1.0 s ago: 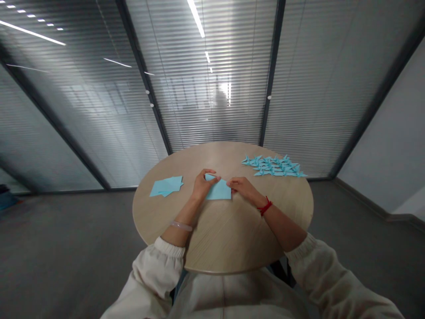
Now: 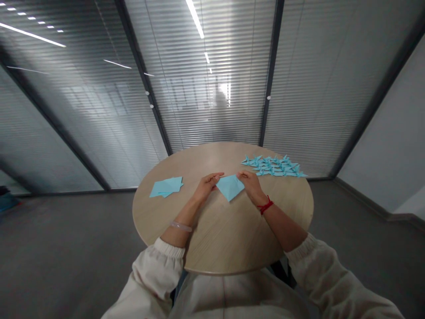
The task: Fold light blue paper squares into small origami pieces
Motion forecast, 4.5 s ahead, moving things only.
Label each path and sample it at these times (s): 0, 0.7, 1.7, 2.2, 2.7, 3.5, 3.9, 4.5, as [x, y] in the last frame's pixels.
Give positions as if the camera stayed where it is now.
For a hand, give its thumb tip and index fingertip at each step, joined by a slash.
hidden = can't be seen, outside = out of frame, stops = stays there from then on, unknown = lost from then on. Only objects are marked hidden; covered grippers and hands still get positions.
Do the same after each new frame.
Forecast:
folded light blue paper: [230, 187] [229, 195] [216, 178] [216, 180] [216, 179] [224, 181] stops
left hand: [221, 177]/[224, 174] [227, 185]/[229, 189] [216, 175]/[218, 178] [217, 176]/[218, 180] [217, 176]/[218, 179] [226, 183]/[229, 184] [227, 185]/[230, 189] [230, 187]/[228, 192]
right hand: [237, 174]/[236, 178] [230, 180]/[228, 182] [229, 182]/[224, 174] [224, 190]/[222, 187] [225, 187]/[223, 185] [227, 182]/[230, 182] [228, 183]/[231, 177] [229, 182]/[231, 171]

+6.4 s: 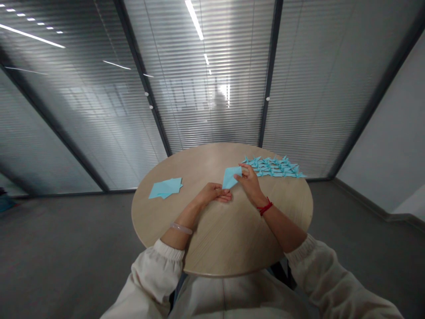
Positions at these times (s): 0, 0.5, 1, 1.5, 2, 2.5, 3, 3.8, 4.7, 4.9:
right hand: [234, 176]/[238, 165] [236, 174]/[241, 164] [238, 173]/[243, 163] [239, 172]/[244, 164] [237, 173]/[242, 164] [235, 174]/[241, 164] [232, 177]/[237, 165] [228, 181]/[232, 168] [230, 179]/[230, 173] [231, 178]/[230, 172]

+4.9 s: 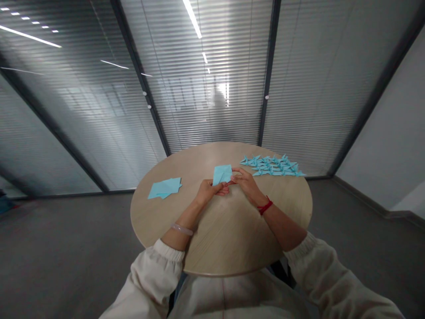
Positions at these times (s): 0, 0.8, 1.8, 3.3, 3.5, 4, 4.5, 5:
folded light blue paper: [222, 174] [228, 170] [232, 166] [228, 170] [229, 169] [229, 169] [225, 171] [222, 173]
left hand: [228, 184]/[228, 186] [229, 184]/[228, 187] [226, 183]/[227, 187] [228, 184]/[228, 187] [227, 183]/[226, 186] [227, 183]/[224, 179] [222, 179]/[216, 167] [217, 175]/[218, 174]
right hand: [230, 177]/[230, 171] [232, 174]/[236, 167] [234, 173]/[241, 163] [235, 173]/[237, 169] [236, 171]/[238, 168] [237, 171]/[238, 170] [232, 175]/[233, 171] [233, 175]/[234, 165]

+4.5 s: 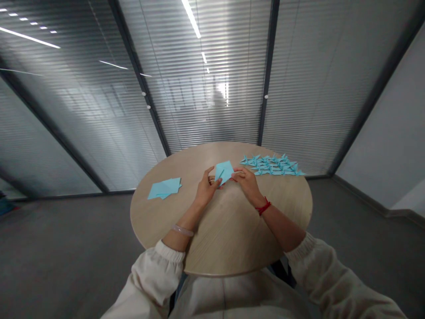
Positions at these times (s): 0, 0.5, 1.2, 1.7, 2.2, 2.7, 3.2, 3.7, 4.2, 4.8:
folded light blue paper: [224, 171] [222, 173] [223, 177] [224, 180] [225, 177] [223, 176] [223, 175] stops
left hand: [222, 180]/[215, 168] [216, 176]/[218, 174] [222, 180]/[220, 181] [223, 181]/[223, 180] [222, 179]/[221, 179] [220, 177]/[217, 176] [218, 174]/[219, 179] [220, 175]/[221, 175] [218, 175]/[211, 162] [217, 175]/[218, 165]
right hand: [232, 175]/[232, 171] [233, 175]/[234, 165] [228, 178]/[223, 172] [227, 179]/[227, 179] [228, 180]/[233, 179] [228, 180]/[231, 172] stops

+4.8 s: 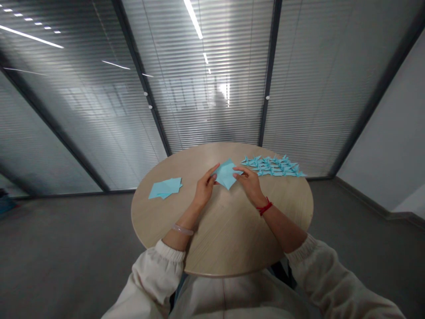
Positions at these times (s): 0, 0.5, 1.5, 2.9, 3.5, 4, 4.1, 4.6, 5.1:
left hand: [218, 176]/[219, 166] [218, 176]/[221, 167] [214, 173]/[213, 171] [211, 172]/[212, 171] [212, 173]/[214, 174] [221, 179]/[217, 163] [224, 182]/[218, 163] [218, 176]/[218, 170] [215, 174]/[214, 169]

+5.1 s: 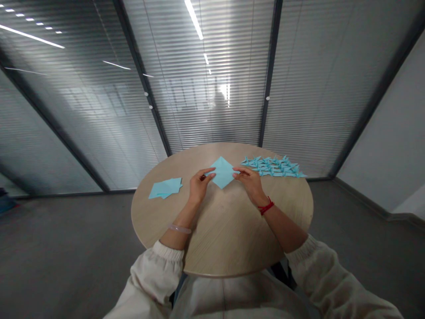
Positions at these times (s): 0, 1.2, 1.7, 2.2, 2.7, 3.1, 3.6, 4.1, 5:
left hand: [215, 174]/[214, 169] [223, 178]/[223, 176] [219, 175]/[219, 174] [216, 174]/[216, 172] [212, 172]/[212, 171] [207, 169]/[209, 165] [206, 170]/[208, 165] [217, 177]/[211, 166] [219, 180]/[214, 167]
right hand: [233, 175]/[233, 170] [227, 180]/[226, 177] [230, 177]/[230, 174] [233, 174]/[232, 172] [236, 173]/[234, 170] [239, 170]/[238, 168] [236, 175]/[235, 172] [231, 178]/[232, 177] [232, 177]/[233, 177]

